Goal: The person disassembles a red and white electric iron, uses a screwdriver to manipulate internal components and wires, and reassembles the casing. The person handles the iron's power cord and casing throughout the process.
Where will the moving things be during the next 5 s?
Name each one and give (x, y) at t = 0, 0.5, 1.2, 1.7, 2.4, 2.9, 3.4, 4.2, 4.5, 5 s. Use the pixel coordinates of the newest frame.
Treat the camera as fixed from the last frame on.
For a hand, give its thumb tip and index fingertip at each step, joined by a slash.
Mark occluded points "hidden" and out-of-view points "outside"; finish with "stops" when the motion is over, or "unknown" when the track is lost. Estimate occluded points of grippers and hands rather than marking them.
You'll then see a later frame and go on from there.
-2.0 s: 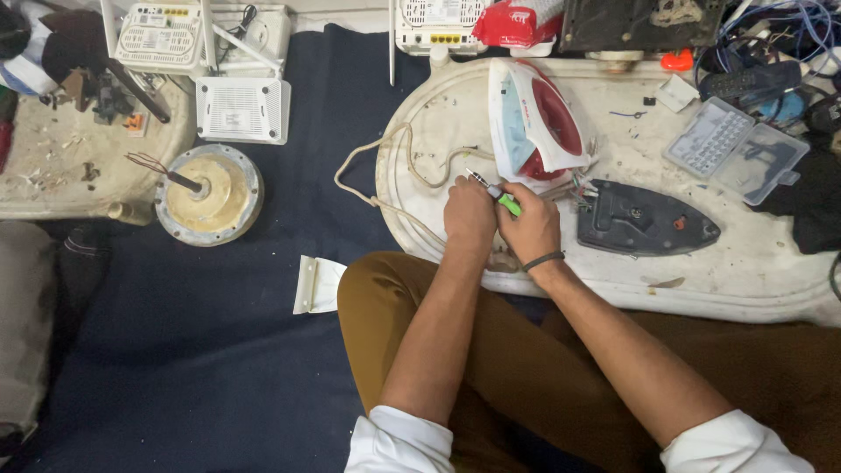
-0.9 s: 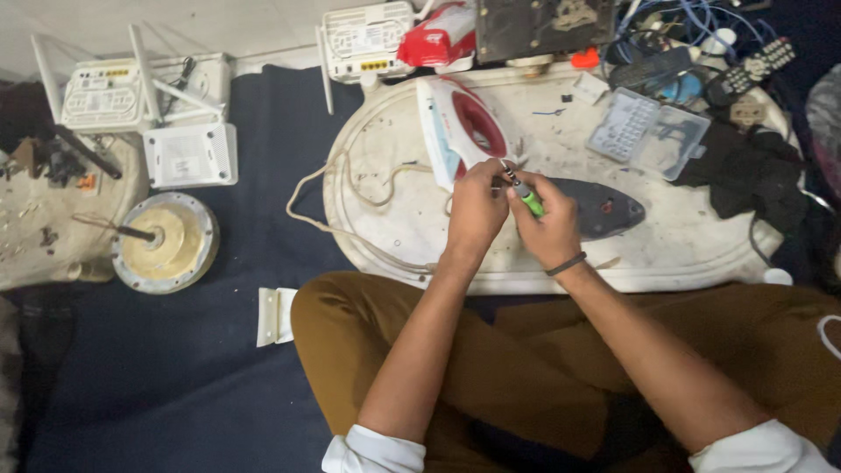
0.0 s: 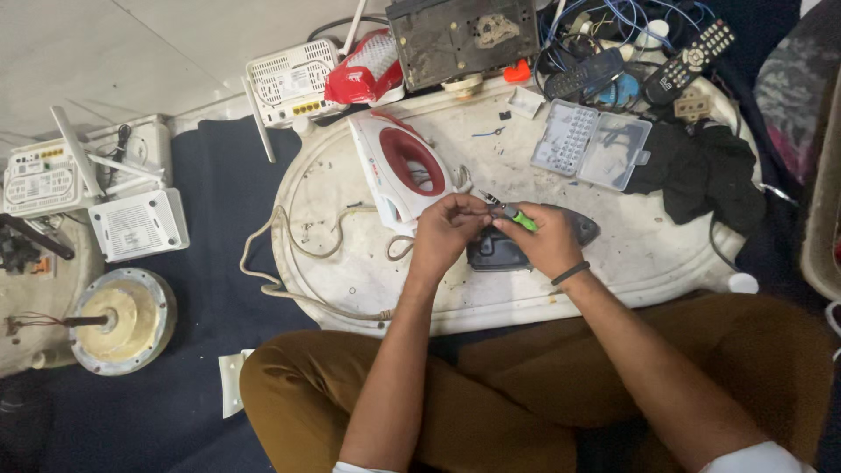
green-handled screwdriver: (511, 213) (526, 197) (532, 179) (530, 179) (528, 178) (515, 193) (510, 198) (513, 188) stops
left hand: (486, 219)/(483, 208) (460, 243)/(452, 258) (480, 217)/(483, 214) (482, 216)/(489, 209) (489, 213)/(494, 209) (491, 213)/(496, 208) (491, 213)/(496, 209) (495, 215)/(500, 211) stops
right hand: (498, 224)/(502, 214) (509, 214)/(508, 207) (516, 201)/(516, 196) (513, 205)/(515, 199) (513, 206)/(515, 201) (505, 206)/(503, 195) (504, 207)/(513, 197) stops

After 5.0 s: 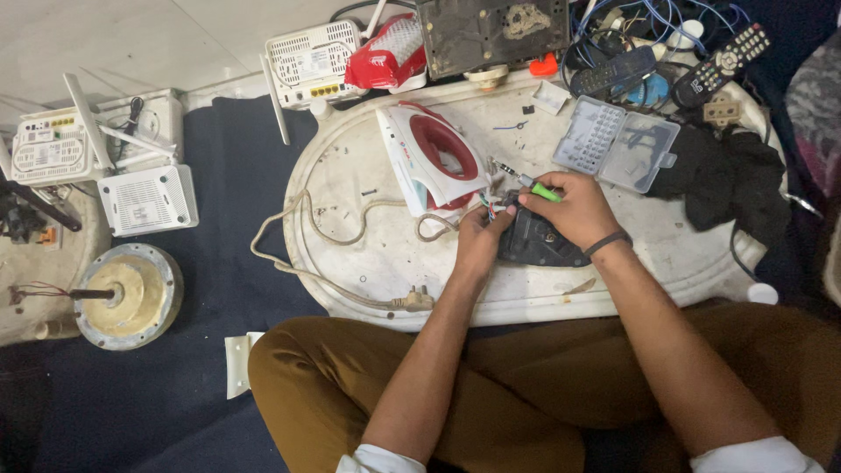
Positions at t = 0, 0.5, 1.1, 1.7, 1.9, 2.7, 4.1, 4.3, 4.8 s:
red and white iron casing: (432, 154) (432, 154) (432, 154) (432, 154) (432, 154) (432, 154) (430, 139) (439, 108) (567, 152)
green-handled screwdriver: (530, 183) (541, 175) (553, 170) (569, 170) (570, 185) (576, 200) (551, 188) (569, 179) (578, 222)
left hand: (511, 210)/(516, 211) (508, 208)/(515, 209) (493, 205)/(502, 202) (493, 219)/(497, 213) (490, 219)/(483, 211) (476, 218)/(468, 212) (448, 166)/(419, 163) (480, 187)/(458, 162) (549, 256)/(540, 231)
right hand: (523, 200)/(527, 192) (533, 188)/(535, 190) (540, 183)/(545, 179) (558, 181)/(568, 177) (556, 201)/(565, 179) (567, 207)/(576, 181) (532, 200)/(541, 194) (539, 191)/(548, 177) (582, 164)/(573, 160)

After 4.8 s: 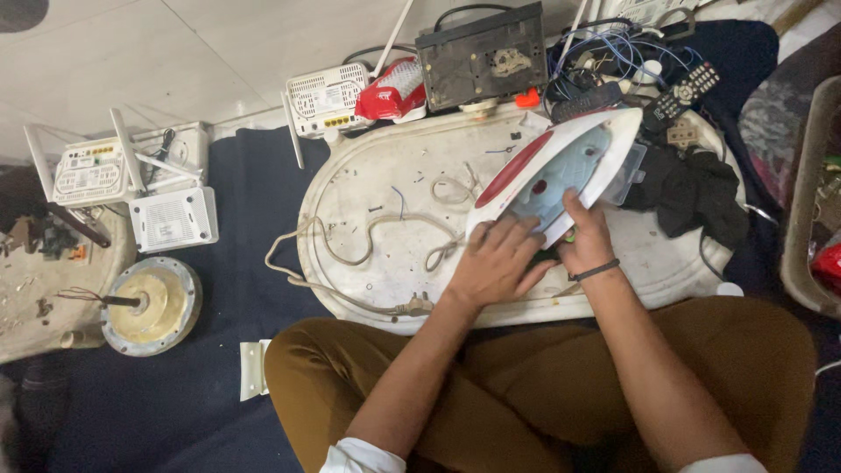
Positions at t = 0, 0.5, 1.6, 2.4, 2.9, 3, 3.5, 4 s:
red and white iron casing: (555, 171) (548, 190) (533, 199) (547, 205) (534, 199) (537, 196) (543, 192) (556, 192)
green-handled screwdriver: (569, 236) hidden hidden hidden (593, 221) (594, 218) hidden hidden
left hand: (544, 263)/(535, 241) (447, 195)/(463, 212) (447, 196)/(438, 198) (457, 239)/(442, 210) (447, 219)/(445, 217) (444, 221)/(444, 218) (454, 221)/(450, 214) (455, 226)/(456, 211)
right hand: (570, 184)/(562, 182) (590, 198)/(554, 175) (574, 198)/(584, 166) (585, 213)/(589, 166) (561, 229)/(577, 170) (567, 225)/(577, 170) (578, 214)/(584, 171) (608, 198)/(599, 165)

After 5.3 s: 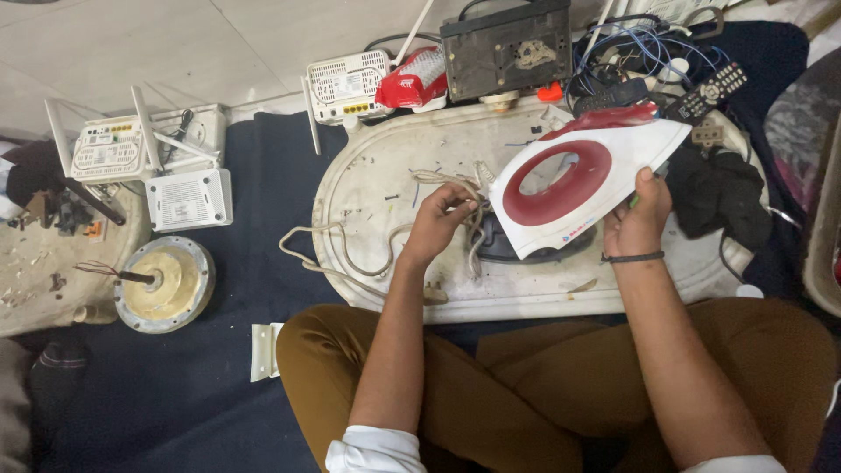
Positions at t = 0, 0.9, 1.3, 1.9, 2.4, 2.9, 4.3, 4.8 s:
beige power cord with plug: (389, 260) (389, 254) (388, 253) (386, 253) (385, 255) (366, 264) (387, 256) (387, 257)
left hand: (472, 205)/(472, 199) (482, 220)/(482, 205) (472, 229)/(473, 220) (473, 224)/(478, 220) (470, 227)/(470, 221) (465, 248)/(469, 216) (465, 204)/(453, 178) (471, 215)/(468, 186)
right hand: (651, 170)/(634, 159) (652, 159)/(629, 165) (650, 159)/(628, 165) (642, 159)/(623, 170) (647, 174)/(630, 168) (631, 189)/(620, 157) (643, 178)/(630, 147) (652, 161)/(631, 149)

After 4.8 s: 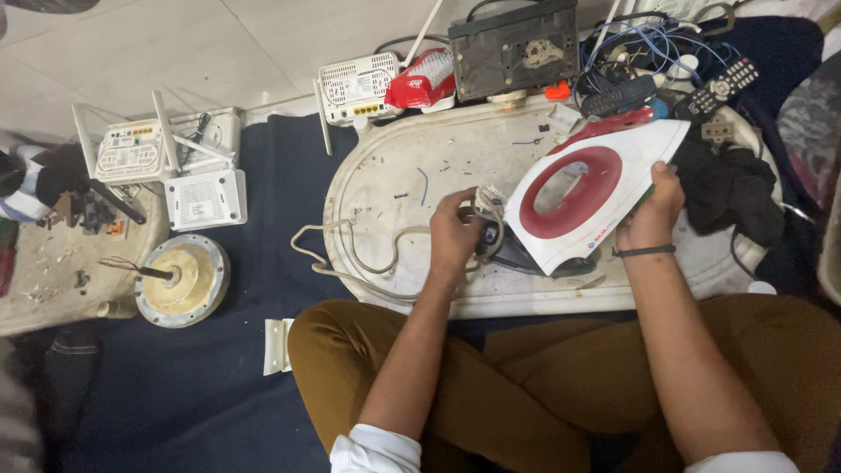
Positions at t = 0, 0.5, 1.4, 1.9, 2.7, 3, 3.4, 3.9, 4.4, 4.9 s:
red and white iron casing: (591, 188) (599, 190) (597, 191) (598, 189) (588, 188) (586, 187) (588, 184) (588, 174) (586, 180) (574, 183)
left hand: (479, 217)/(475, 189) (484, 222)/(483, 196) (481, 222)/(485, 204) (481, 219)/(481, 190) (440, 185)/(438, 176) (423, 182)/(418, 170) (427, 177)/(463, 185) (482, 207)/(480, 183) (487, 208)/(483, 183) (484, 201)/(479, 180)
right hand: (662, 164)/(642, 151) (673, 158)/(644, 144) (668, 160)/(640, 150) (673, 162)/(645, 147) (660, 166)/(638, 149) (658, 172)/(638, 150) (658, 172)/(641, 146) (659, 151)/(643, 150) (658, 153)/(636, 162) (654, 177)/(653, 173)

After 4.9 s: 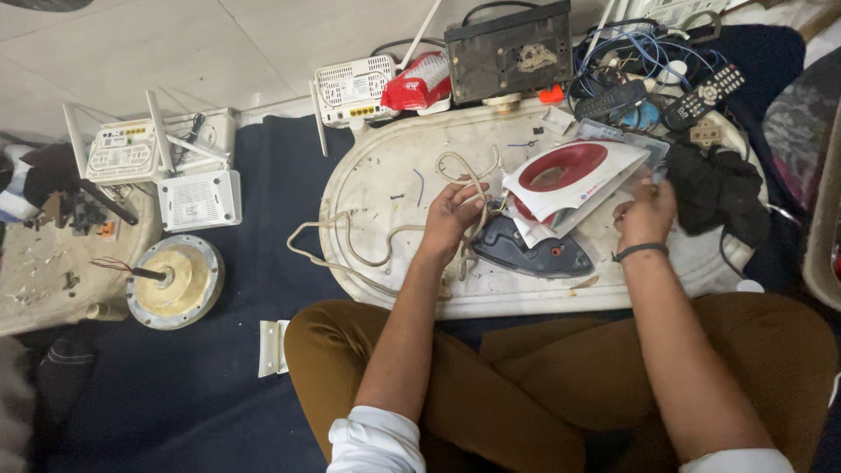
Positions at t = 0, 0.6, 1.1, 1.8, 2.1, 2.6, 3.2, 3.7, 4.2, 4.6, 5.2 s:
green-handled screwdriver: hidden (464, 299) (449, 299) (497, 255) (515, 231) (517, 225) (510, 225) (509, 221) (507, 217) (501, 219) (497, 216)
left hand: (480, 202)/(475, 182) (475, 203)/(471, 185) (476, 200)/(469, 183) (462, 198)/(456, 178) (475, 213)/(465, 187) (481, 234)/(474, 198) (481, 223)/(476, 209) (485, 227)/(481, 209) (489, 226)/(477, 198) (487, 220)/(472, 197) (481, 222)/(472, 195)
right hand: (644, 179)/(643, 175) (468, 305)/(450, 287) (451, 305)/(444, 285) (480, 267)/(483, 241) (501, 230)/(505, 210) (500, 230)/(511, 209) (488, 226)/(502, 209) (489, 226)/(507, 203) (495, 223)/(504, 196) (493, 221)/(493, 195) (490, 226)/(498, 202)

